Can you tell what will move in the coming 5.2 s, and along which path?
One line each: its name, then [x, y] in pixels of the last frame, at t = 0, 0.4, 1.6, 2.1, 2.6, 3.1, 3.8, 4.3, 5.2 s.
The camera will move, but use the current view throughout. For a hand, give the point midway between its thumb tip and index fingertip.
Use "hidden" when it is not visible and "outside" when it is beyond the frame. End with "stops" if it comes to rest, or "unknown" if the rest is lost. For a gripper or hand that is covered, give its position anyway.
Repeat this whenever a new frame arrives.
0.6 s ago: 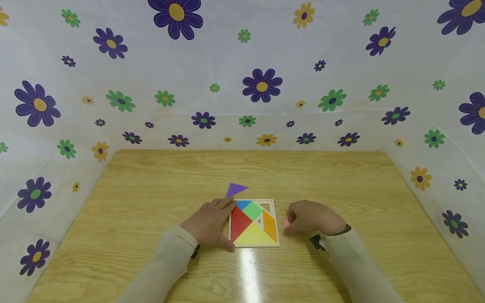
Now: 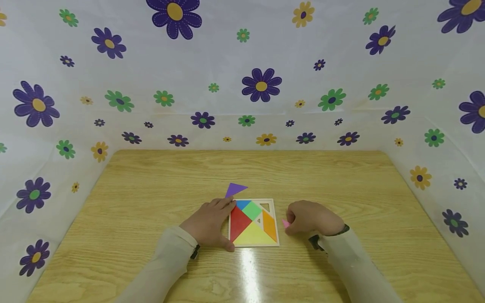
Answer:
small pink tangram triangle: [286, 224] [286, 224] [282, 195] [277, 204] [267, 214] [260, 220] stops
right hand: [290, 226] [290, 225] [282, 198] [280, 200] [269, 206] [261, 212] [261, 213] [277, 197] [238, 195]

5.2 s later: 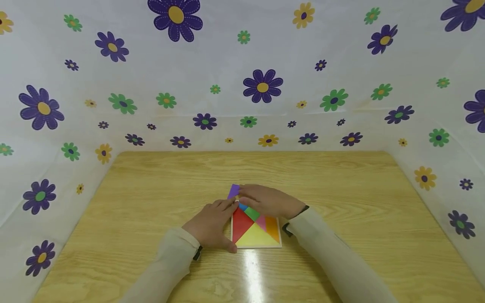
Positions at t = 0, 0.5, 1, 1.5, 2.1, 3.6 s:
purple tangram triangle: [235, 190] [262, 189] [291, 194] [291, 194] [293, 204] [266, 205]
right hand: [240, 196] [265, 197] [296, 200] [295, 194] [297, 203] [270, 198]

